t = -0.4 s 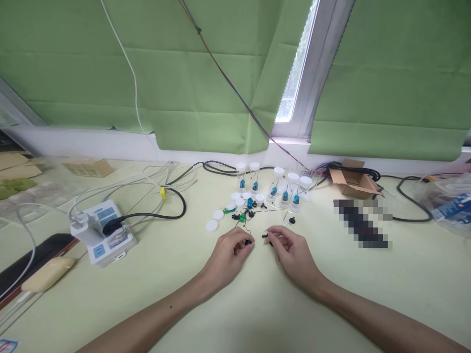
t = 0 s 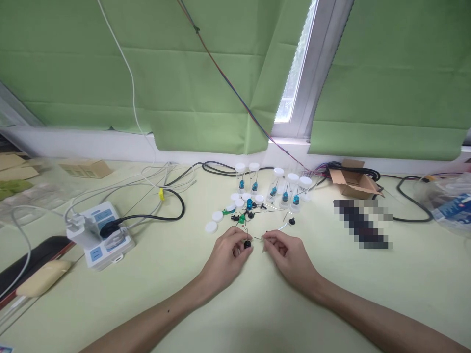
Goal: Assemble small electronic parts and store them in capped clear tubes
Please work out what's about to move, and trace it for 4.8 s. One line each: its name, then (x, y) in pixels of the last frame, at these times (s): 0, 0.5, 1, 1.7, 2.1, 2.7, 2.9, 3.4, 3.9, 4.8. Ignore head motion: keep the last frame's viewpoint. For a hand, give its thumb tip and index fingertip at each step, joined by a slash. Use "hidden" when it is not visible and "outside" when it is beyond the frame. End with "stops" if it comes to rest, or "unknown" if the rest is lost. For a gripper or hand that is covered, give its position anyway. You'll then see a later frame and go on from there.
black round-headed threaded part: hidden hidden (272, 242) (274, 243) (271, 241) (270, 243) (273, 245) (273, 247) (277, 251) (273, 245)
black round-headed threaded part: (265, 236) (265, 236) (265, 236) (265, 236) (265, 236) (265, 236) (265, 236) (252, 229) (253, 235) (257, 241)
short thin metal pin: (258, 238) (255, 245) (264, 245) stops
left hand: (252, 246)/(255, 243) (248, 246)/(249, 247) (250, 250)/(254, 251) (253, 243)/(252, 244) (253, 238)/(252, 238) (251, 235)/(251, 235) (252, 237)/(252, 236) (254, 238)/(253, 237) stops
right hand: (265, 242)/(261, 242) (265, 248)/(260, 251) (279, 231)/(276, 233) (272, 241)/(269, 242) (270, 242)/(267, 238) (266, 244)/(272, 242) (265, 244)/(270, 247) (264, 246)/(270, 244) (262, 246)/(273, 248) (267, 245)/(271, 249)

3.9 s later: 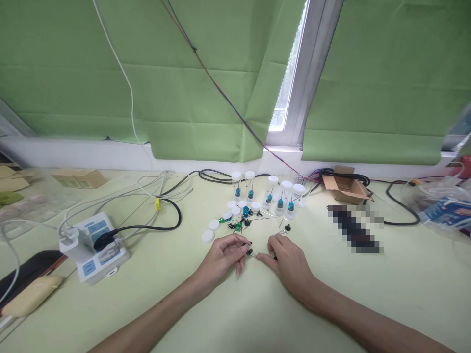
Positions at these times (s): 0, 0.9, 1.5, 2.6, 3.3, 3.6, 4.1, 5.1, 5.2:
black round part with a long metal stem: (249, 252) (250, 252) (250, 253) (245, 243) (247, 245) (247, 246) (250, 250) stops
black round-headed threaded part: (274, 258) (270, 252) (268, 248) (267, 246) (264, 252) (263, 252) (261, 253) stops
left hand: (252, 246)/(251, 246) (253, 246)/(251, 248) (253, 246)/(251, 248) (247, 241)/(245, 239) (247, 244)/(247, 241) (247, 244)/(247, 241) (249, 247)/(248, 244) (253, 252)/(253, 248) (253, 252)/(253, 248)
right hand: (260, 254)/(271, 256) (265, 252)/(268, 256) (268, 250)/(267, 251) (266, 247)/(265, 251) (264, 254)/(259, 254) (261, 255)/(257, 254) stops

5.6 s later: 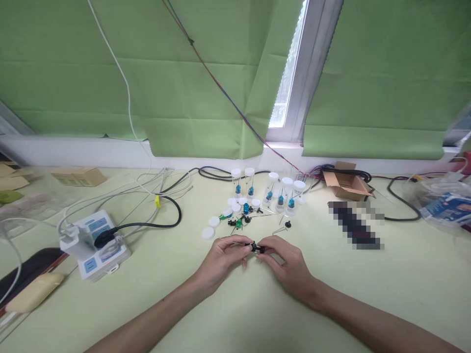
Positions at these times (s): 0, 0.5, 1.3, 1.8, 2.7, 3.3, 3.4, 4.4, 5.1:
left hand: (252, 249)/(253, 243) (248, 243)/(252, 244) (249, 240)/(244, 255) (248, 238)/(245, 263) (248, 243)/(243, 258) (250, 246)/(245, 260) stops
right hand: (261, 254)/(258, 248) (263, 253)/(257, 249) (263, 254)/(258, 250) (264, 254)/(258, 248) (264, 255)/(259, 249) (266, 252)/(258, 252) (266, 252)/(259, 252) (262, 254)/(260, 258) (263, 251)/(268, 268)

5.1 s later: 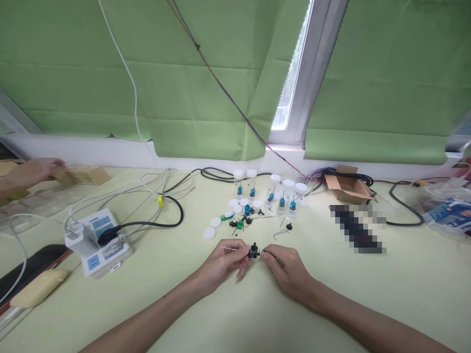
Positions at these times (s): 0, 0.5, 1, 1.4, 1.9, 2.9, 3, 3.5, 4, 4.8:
right hand: (264, 252)/(269, 270) (262, 259)/(259, 253) (262, 256)/(262, 266) (261, 259)/(257, 249) (261, 258)/(259, 258) (261, 261)/(260, 257) (260, 261)/(260, 260) (261, 256)/(265, 270) (261, 260)/(257, 254) (259, 260)/(256, 253)

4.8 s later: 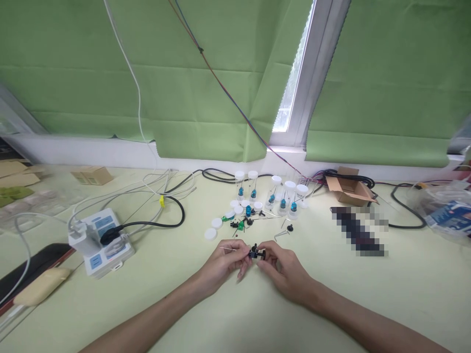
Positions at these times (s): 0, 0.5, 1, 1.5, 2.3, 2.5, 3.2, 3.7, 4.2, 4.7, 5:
right hand: (260, 261)/(257, 254) (261, 260)/(260, 263) (260, 258)/(255, 260) (259, 261)/(256, 262) (260, 262)/(255, 253) (259, 263)/(255, 256) (260, 260)/(255, 262) (260, 261)/(257, 266) (260, 259)/(263, 274) (257, 265)/(254, 260) (259, 263)/(260, 256)

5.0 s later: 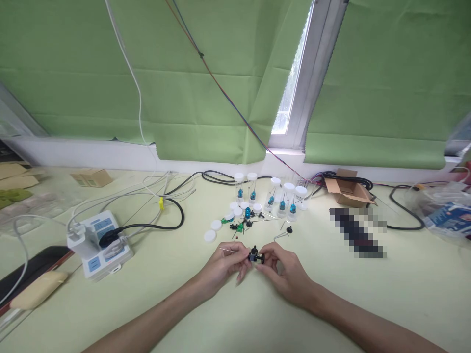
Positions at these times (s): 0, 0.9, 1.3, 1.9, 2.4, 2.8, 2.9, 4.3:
right hand: (259, 265)/(260, 258) (259, 267)/(257, 258) (260, 264)/(260, 261) (260, 262)/(258, 261) (260, 265)/(258, 261) (259, 264)/(258, 263) (260, 263)/(257, 262) (261, 260)/(260, 271)

